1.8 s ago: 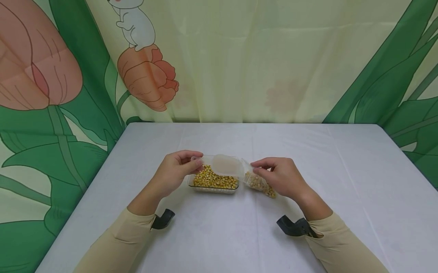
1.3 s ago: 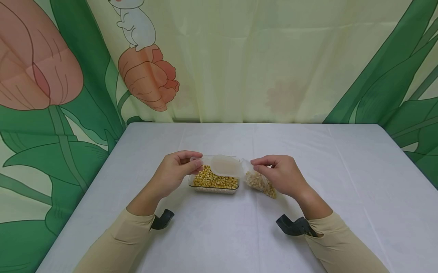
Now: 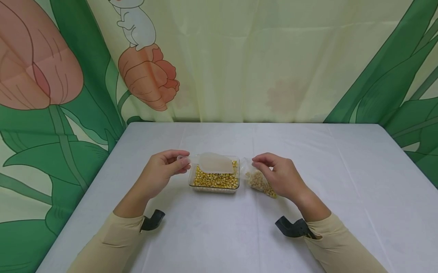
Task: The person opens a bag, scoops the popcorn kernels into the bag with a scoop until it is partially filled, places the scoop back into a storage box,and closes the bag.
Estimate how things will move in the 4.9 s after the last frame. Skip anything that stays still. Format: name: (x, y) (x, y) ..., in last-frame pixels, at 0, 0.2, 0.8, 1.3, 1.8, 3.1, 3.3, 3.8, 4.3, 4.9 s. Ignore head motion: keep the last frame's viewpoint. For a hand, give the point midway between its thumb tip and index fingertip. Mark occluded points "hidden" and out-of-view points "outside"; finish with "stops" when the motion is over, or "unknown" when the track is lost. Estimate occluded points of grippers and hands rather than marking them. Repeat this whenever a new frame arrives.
translucent plastic scoop: (213, 162) (213, 162) (211, 161) (200, 161) (194, 163) (195, 163) (198, 164) (201, 167) (203, 168) (205, 168)
left hand: (190, 159) (190, 159) (188, 158) (178, 156) (172, 157) (183, 157) (185, 159) (187, 164) (189, 167) (193, 167)

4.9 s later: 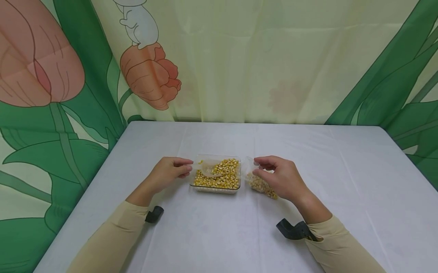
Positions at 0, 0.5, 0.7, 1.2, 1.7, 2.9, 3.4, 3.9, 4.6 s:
translucent plastic scoop: (206, 168) (207, 168) (207, 168) (209, 169) (211, 167) (222, 167) (228, 169) (233, 169) (237, 168)
left hand: (194, 167) (192, 165) (192, 165) (189, 166) (187, 165) (198, 165) (205, 166) (211, 165) (220, 162)

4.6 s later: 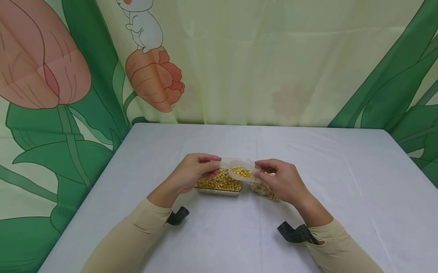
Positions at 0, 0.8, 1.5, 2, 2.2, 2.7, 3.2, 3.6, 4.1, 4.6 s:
translucent plastic scoop: (240, 170) (239, 165) (237, 165) (221, 164) (213, 164) (195, 165) (193, 167) (192, 166) (189, 166) (196, 169)
left hand: (222, 163) (222, 158) (216, 157) (197, 155) (190, 155) (176, 147) (178, 147) (180, 148) (181, 149) (187, 155)

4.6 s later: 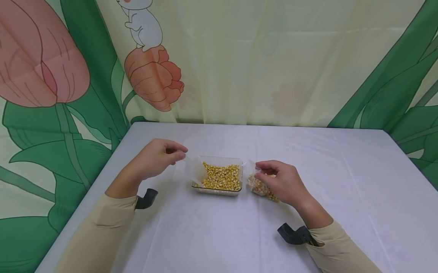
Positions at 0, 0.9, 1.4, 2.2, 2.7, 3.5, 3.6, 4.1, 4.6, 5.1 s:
translucent plastic scoop: (195, 169) (202, 175) (205, 179) (205, 177) (206, 175) (210, 172) (211, 172) (218, 169) (224, 168) (231, 169)
left hand: (186, 154) (188, 167) (188, 173) (188, 173) (188, 172) (189, 169) (190, 169) (193, 165) (200, 164) (206, 163)

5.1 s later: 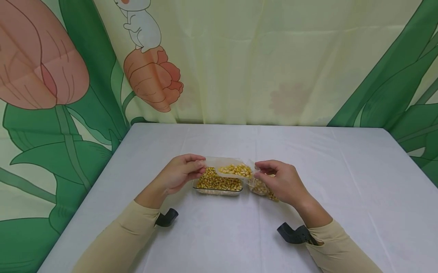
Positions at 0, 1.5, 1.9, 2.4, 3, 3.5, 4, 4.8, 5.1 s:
translucent plastic scoop: (231, 169) (233, 166) (231, 163) (216, 161) (201, 160) (202, 163) (207, 165) (214, 168) (216, 169)
left hand: (206, 163) (210, 158) (205, 157) (191, 153) (180, 148) (186, 151) (191, 153) (197, 161) (199, 165)

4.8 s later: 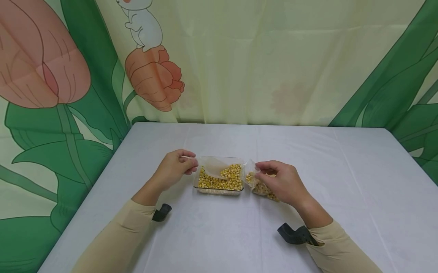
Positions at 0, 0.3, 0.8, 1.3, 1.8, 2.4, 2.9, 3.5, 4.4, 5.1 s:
translucent plastic scoop: (215, 168) (217, 169) (217, 169) (215, 169) (214, 168) (216, 166) (221, 165) (229, 168) (231, 168) (223, 164)
left hand: (198, 161) (200, 165) (200, 165) (195, 164) (192, 164) (192, 163) (197, 161) (206, 160) (212, 157) (200, 156)

